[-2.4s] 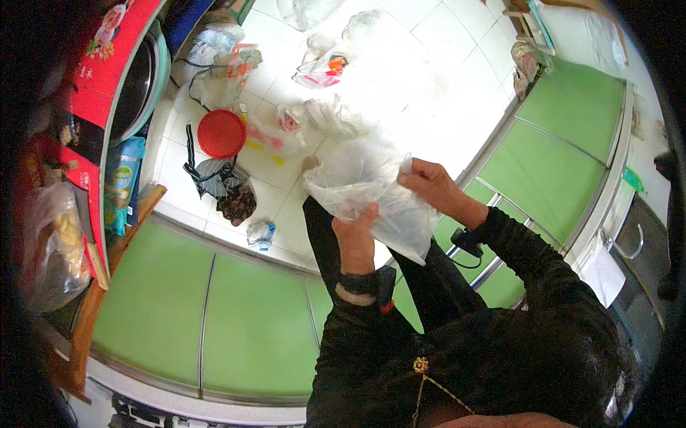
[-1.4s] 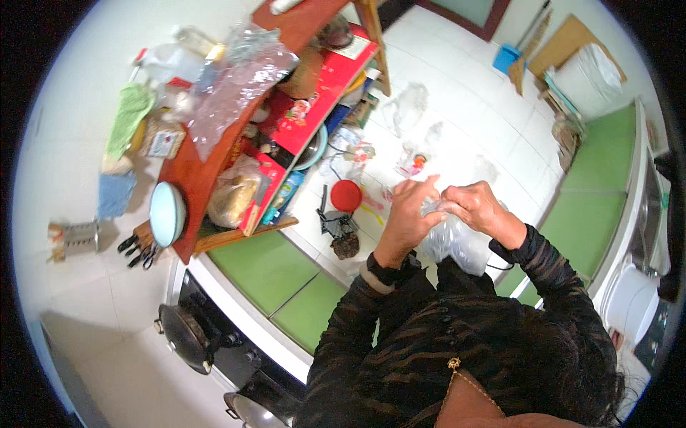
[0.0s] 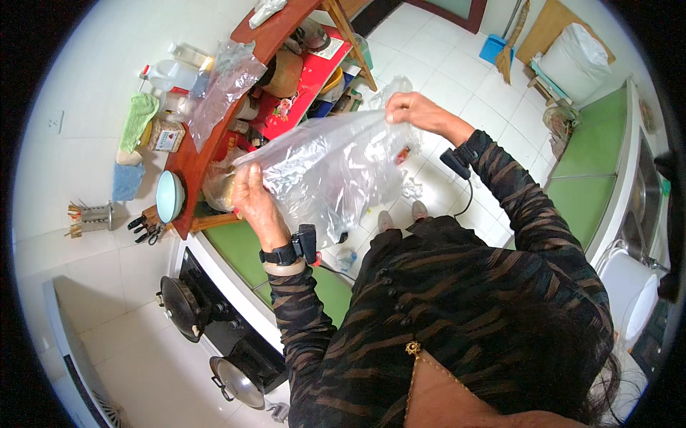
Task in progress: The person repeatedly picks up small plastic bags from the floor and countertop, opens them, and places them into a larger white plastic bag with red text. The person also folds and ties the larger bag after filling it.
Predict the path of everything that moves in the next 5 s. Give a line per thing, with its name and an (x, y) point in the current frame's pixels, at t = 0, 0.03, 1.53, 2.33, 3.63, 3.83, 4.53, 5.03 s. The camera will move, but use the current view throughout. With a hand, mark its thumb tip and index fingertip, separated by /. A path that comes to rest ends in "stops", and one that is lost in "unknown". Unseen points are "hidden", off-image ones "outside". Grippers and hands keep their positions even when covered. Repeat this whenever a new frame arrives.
large clear plastic bag: (327, 171) (328, 170) (213, 110) (203, 119) (212, 100) (220, 97) (220, 114) (212, 116)
left hand: (257, 166)/(263, 165) (252, 167)/(258, 164) (197, 154)/(194, 149) (203, 163)/(193, 155) (225, 145)/(212, 138) (223, 145)/(211, 139) (222, 148)/(212, 141) (256, 147)/(248, 137)
right hand: (390, 122)/(386, 118) (390, 115)/(385, 110) (258, 53)/(261, 54) (238, 63)/(241, 58) (206, 138)/(199, 129) (219, 129)/(213, 116) (254, 89)/(247, 85) (409, 138)/(419, 132)

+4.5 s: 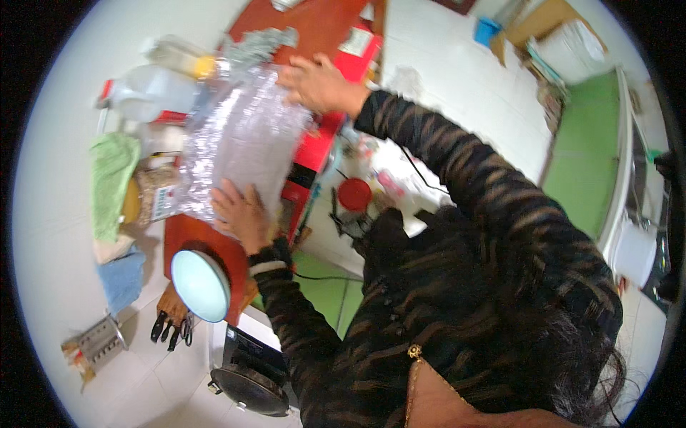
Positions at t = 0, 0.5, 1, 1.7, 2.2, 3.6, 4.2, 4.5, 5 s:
white plastic bag with red text: (413, 150) (413, 150) (413, 150) (454, 165) (530, 183) (549, 268) (574, 286) (576, 288) (574, 294)
left hand: (251, 192)/(231, 183) (342, 194)/(323, 181) (437, 217)/(434, 214) (453, 202)/(431, 186) (527, 193)/(528, 180) (557, 261)/(552, 240) (562, 297)/(574, 277) (566, 299)/(581, 281) (569, 293)/(583, 280)
right hand: (297, 102)/(282, 95) (466, 147)/(469, 138) (434, 178)/(431, 165) (468, 172)/(465, 163) (543, 190)/(542, 187) (569, 274)/(570, 268) (576, 307)/(577, 302) (579, 308)/(580, 300) (587, 314)/(587, 308)

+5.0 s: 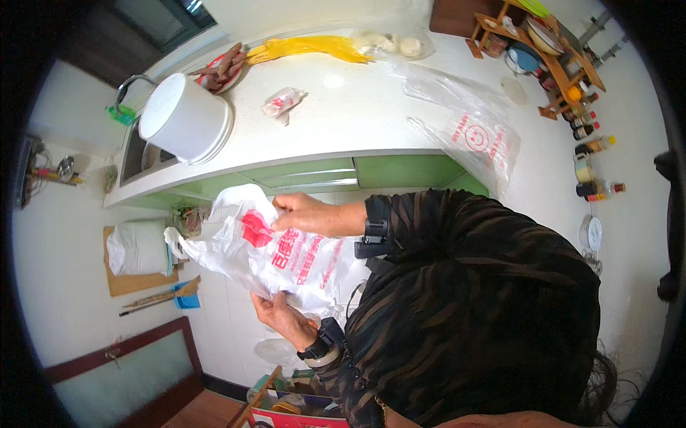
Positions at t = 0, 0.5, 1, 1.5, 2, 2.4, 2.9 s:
white plastic bag with red text: (281, 251) (316, 178) (341, 153) (332, 152) (335, 142) (333, 146) (336, 141)
left hand: (283, 292)/(258, 274) (307, 245)/(283, 230) (331, 189)/(322, 181) (315, 187)/(308, 182) (319, 181)/(309, 178) (304, 181)/(308, 182) (304, 183)/(308, 183)
right hand: (274, 228)/(273, 221) (339, 145)/(338, 133) (374, 129)/(373, 117) (361, 112)/(356, 119) (393, 83)/(397, 82) (337, 110)/(346, 102) (338, 98)/(332, 96)

